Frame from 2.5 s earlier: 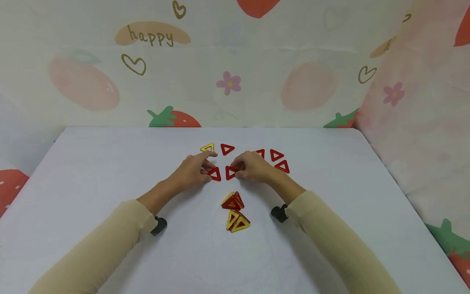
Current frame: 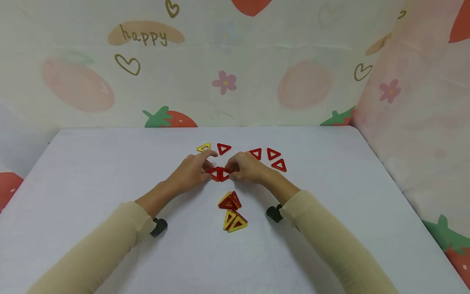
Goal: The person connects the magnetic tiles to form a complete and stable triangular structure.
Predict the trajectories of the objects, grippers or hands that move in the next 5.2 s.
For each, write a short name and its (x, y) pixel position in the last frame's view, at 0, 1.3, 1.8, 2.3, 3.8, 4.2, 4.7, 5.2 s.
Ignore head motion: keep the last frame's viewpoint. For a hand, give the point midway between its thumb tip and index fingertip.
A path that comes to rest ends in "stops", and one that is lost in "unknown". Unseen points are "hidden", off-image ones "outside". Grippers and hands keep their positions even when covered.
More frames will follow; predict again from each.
red and yellow triangular magnetic tile: (256, 154) (256, 154) (256, 154) (256, 154) (252, 154) (249, 157) (245, 160) (242, 162)
right hand: (226, 171) (225, 172) (225, 172) (226, 172) (249, 153) (245, 155) (244, 157) (240, 158)

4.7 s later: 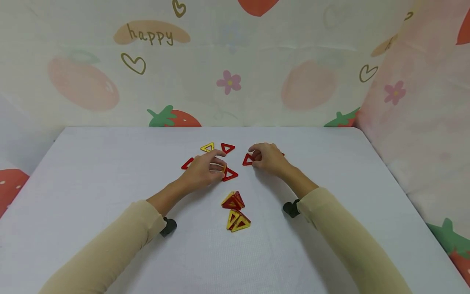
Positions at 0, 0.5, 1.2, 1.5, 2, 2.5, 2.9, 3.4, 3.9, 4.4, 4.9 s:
red and yellow triangular magnetic tile: (248, 160) (246, 162) (241, 166) (239, 166) (237, 167) (235, 168) stops
right hand: (247, 157) (244, 158) (239, 161) (237, 161) (235, 161) (235, 161) (235, 161) (232, 163) stops

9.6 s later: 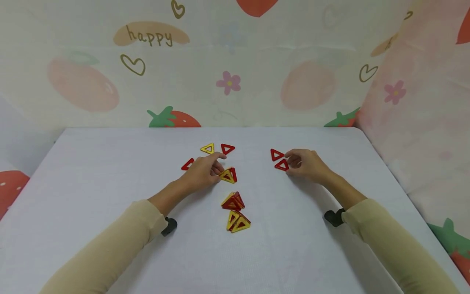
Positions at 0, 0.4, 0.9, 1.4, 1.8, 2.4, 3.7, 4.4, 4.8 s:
red and yellow triangular magnetic tile: (282, 165) (278, 167) (272, 169) (263, 171) (256, 172) (248, 173) (241, 175) stops
right hand: (280, 164) (276, 165) (270, 166) (262, 166) (255, 167) (247, 169) (241, 170) stops

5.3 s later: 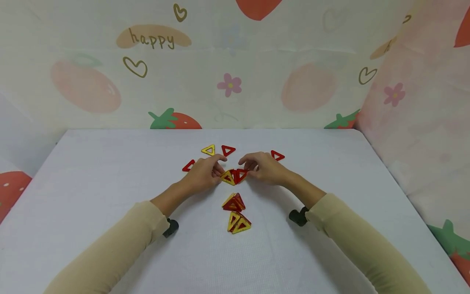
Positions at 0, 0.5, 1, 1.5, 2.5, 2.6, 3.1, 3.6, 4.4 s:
right hand: (240, 168) (237, 167) (233, 167) (231, 167) (228, 170) (228, 170) (231, 171) (232, 172) (233, 179)

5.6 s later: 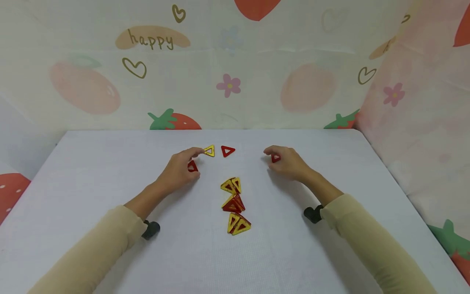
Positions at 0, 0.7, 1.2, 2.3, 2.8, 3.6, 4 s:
red triangular magnetic tile: (192, 167) (191, 167) (193, 167) (197, 167) (202, 168) (211, 169) (214, 169)
red triangular magnetic tile: (276, 157) (276, 157) (271, 160) (257, 165) (251, 166) (244, 168) (241, 169)
left hand: (203, 161) (189, 159) (190, 159) (194, 158) (199, 159) (207, 160) (210, 160)
right hand: (262, 158) (272, 155) (267, 157) (255, 163) (249, 164) (243, 167) (239, 167)

